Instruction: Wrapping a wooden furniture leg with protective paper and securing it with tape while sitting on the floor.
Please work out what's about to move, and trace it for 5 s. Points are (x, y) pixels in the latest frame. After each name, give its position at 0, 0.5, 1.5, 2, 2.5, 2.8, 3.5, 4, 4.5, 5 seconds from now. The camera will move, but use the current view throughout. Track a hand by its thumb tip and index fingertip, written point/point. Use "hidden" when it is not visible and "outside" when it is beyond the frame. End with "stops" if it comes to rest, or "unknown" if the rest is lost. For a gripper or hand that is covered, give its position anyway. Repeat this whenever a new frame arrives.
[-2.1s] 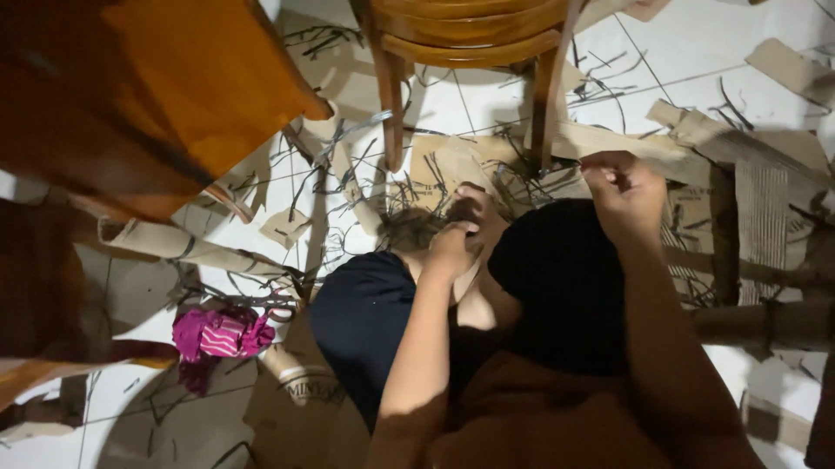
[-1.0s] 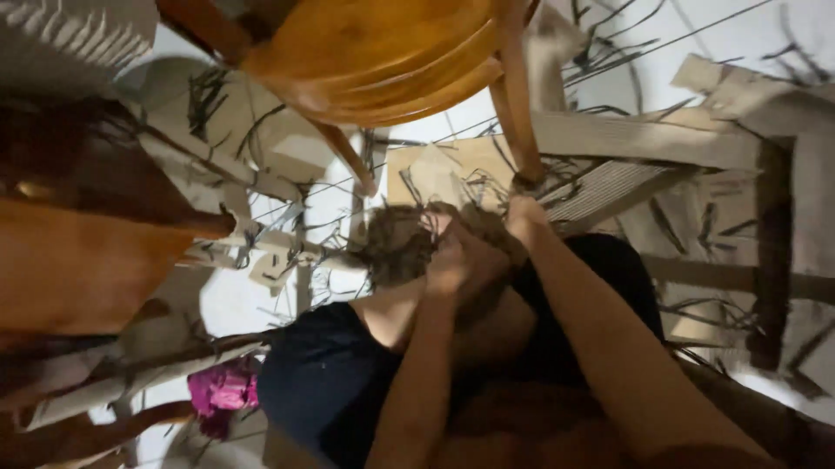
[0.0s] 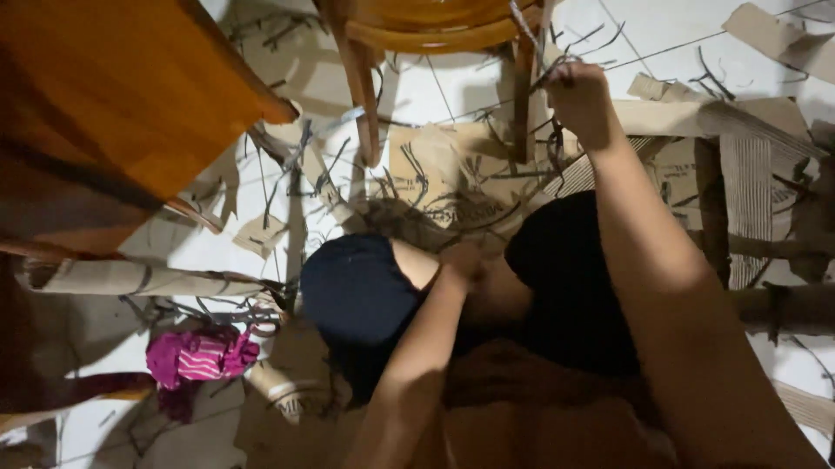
wooden chair: (437, 16) (437, 16) (437, 16) (437, 27) (410, 19) (410, 7) outside stops
corrugated cardboard sheet: (574, 176) (574, 176) (574, 176) (574, 176) (574, 176) (574, 176) (574, 176) (574, 176) (579, 109) (549, 50)
bundle of black ties: (431, 234) (455, 231) (478, 185) (486, 179) (480, 190) (473, 188) (486, 202) (487, 190) (482, 183) (484, 176)
black tie strip: (538, 52) (491, 156) hidden hidden hidden hidden hidden hidden hidden hidden
left hand: (481, 255)/(479, 250) (485, 254)/(480, 252) (486, 212)/(478, 190) (475, 212)/(478, 180) (480, 216)/(482, 193) (483, 217)/(480, 200) (483, 225)/(479, 207) (484, 211)/(481, 192) (485, 205)/(479, 181) (487, 185)/(486, 158)
right hand: (551, 76)/(554, 98) (517, 167)/(507, 160) (490, 171)/(497, 152) (510, 126)/(525, 126) (480, 157)/(491, 155) (464, 153)/(486, 150) (520, 203)/(520, 207) (515, 208)/(521, 206) (507, 149)/(502, 152) (558, 82)/(563, 74)

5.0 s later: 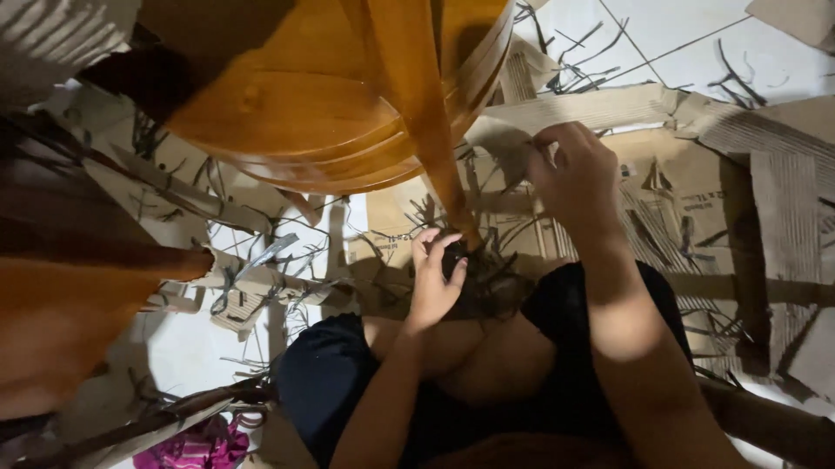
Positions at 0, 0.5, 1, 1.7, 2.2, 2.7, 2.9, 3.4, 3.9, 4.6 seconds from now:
corrugated cardboard sheet: (509, 146) (458, 182) (457, 205) (543, 165) (559, 149) (548, 167) (495, 192) (463, 202) (449, 219) (451, 211)
bundle of black ties: (459, 254) (445, 251) (453, 261) (459, 255) (392, 278) (392, 277) (392, 276) (395, 282) (384, 280) (373, 288)
black tie strip: hidden hidden hidden hidden hidden hidden (586, 110) (558, 114) (524, 124) (497, 141)
left hand: (464, 263)/(459, 235) (497, 246)/(473, 219) (458, 230)/(452, 223) (501, 298)/(505, 262) (428, 295)/(420, 291) (449, 309)/(434, 299) (439, 301)/(426, 295) (457, 285)/(459, 284) (432, 301)/(414, 281) (474, 251)/(447, 215)
right hand: (534, 150)/(539, 143) (455, 215)/(451, 212) (529, 158)/(520, 163) (570, 151)/(579, 154) (596, 136)/(603, 146) (578, 157)/(583, 158) (537, 177)/(541, 177) (497, 180)/(504, 178) (485, 184)/(487, 184) (476, 184)/(491, 168)

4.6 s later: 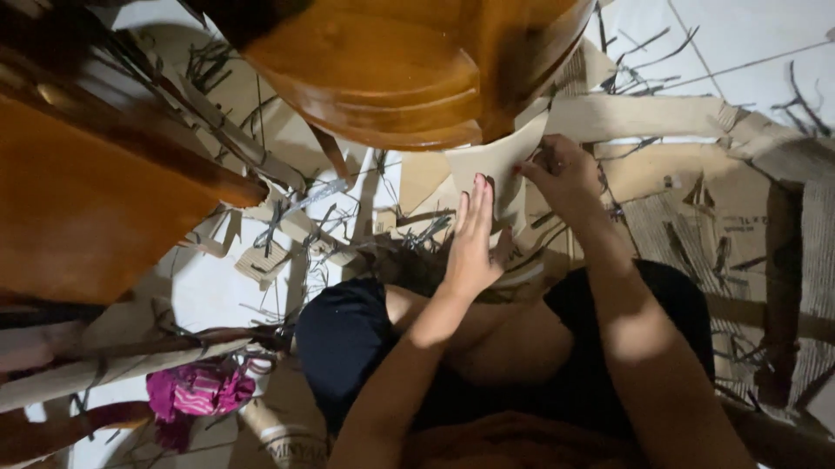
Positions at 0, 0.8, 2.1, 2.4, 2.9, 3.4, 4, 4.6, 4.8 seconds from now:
corrugated cardboard sheet: (498, 176) (492, 172) (499, 171) (500, 178) (498, 175) (503, 188) stops
black tie strip: (545, 124) (583, 117) hidden hidden hidden hidden hidden (446, 170) (449, 170)
left hand: (505, 229)/(487, 187) (511, 222)/(511, 178) (507, 223)/(497, 176) (508, 222)/(485, 172) (496, 226)/(472, 190) (451, 175)/(453, 159) (467, 151)/(472, 146) (432, 180)/(441, 173) (471, 183)/(474, 182)
right hand: (517, 164)/(534, 151) (659, 125)/(635, 150) (529, 133)/(528, 133) (536, 131)/(530, 143) (473, 177)/(494, 145) (472, 188)/(484, 158) (479, 191)/(486, 157) (476, 180)/(491, 153) (475, 174)/(492, 148)

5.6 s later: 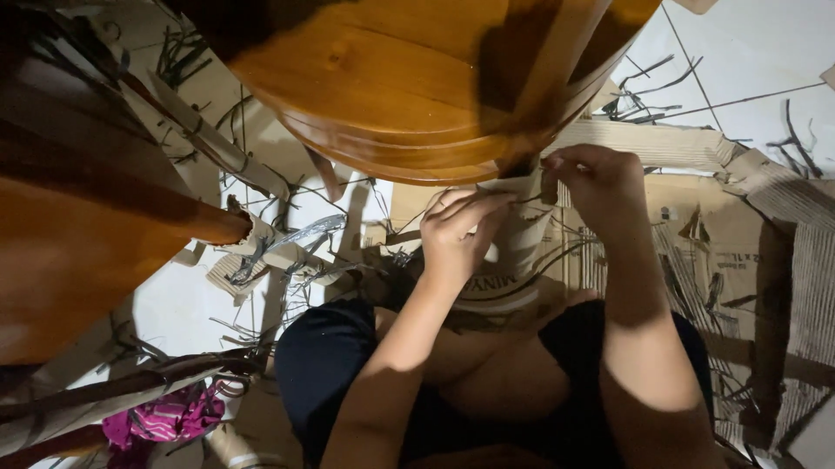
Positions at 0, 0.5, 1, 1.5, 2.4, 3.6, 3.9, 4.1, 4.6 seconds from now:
black tie strip: (528, 198) (532, 199) (524, 196) (517, 199) (512, 209) (502, 205) (502, 200) stops
left hand: (505, 200)/(512, 200) (519, 206)/(528, 200) (512, 202)/(521, 197) (501, 199)/(506, 191) (512, 222)/(505, 210) (458, 211)/(468, 223) (468, 211)/(466, 220) (482, 228)/(467, 212) (494, 212)/(493, 210)
right hand: (551, 165)/(544, 168) (531, 213)/(524, 213) (519, 205)/(517, 203) (530, 202)/(516, 206) (526, 218)/(517, 215) (542, 190)/(537, 196) (532, 176)/(536, 180) (526, 178)/(532, 181) (519, 181)/(523, 179)

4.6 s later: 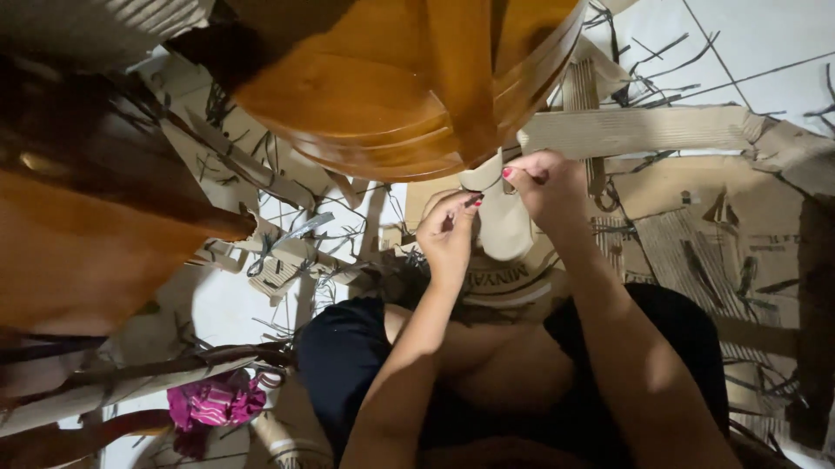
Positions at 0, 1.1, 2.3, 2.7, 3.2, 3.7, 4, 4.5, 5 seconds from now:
left hand: (478, 199)/(475, 197) (498, 194)/(502, 191) (491, 198)/(457, 179) (487, 194)/(460, 190) (484, 192)/(470, 211) (485, 194)/(474, 211) (484, 192)/(476, 212) (487, 189)/(466, 197) (485, 195)/(454, 188)
right hand: (507, 170)/(512, 168) (514, 188)/(506, 186) (503, 188)/(488, 190) (513, 188)/(499, 186) (501, 180)/(485, 185) (498, 187)/(496, 184) (497, 187)/(495, 188) (497, 194)/(494, 189) (496, 195)/(491, 188)

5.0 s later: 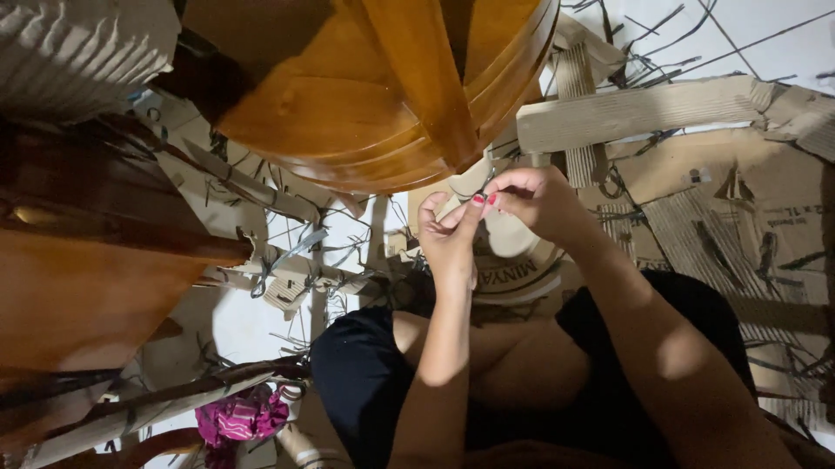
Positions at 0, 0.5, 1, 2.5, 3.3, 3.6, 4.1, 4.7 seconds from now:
black tie strip: hidden hidden hidden (454, 277) (479, 238) (489, 265) (533, 257) (577, 146)
left hand: (477, 199)/(446, 195) (477, 200)/(436, 210) (440, 261)/(434, 249) (439, 285)/(445, 281) (452, 264)/(464, 261) (465, 268)/(477, 269) (483, 275)/(492, 281) (462, 256)/(468, 246)
right hand: (486, 200)/(482, 192) (504, 183)/(497, 184) (530, 245)/(537, 240) (471, 301)/(475, 295) (496, 217)/(483, 232) (500, 254)/(510, 250) (583, 242)/(609, 245) (635, 160)/(620, 168)

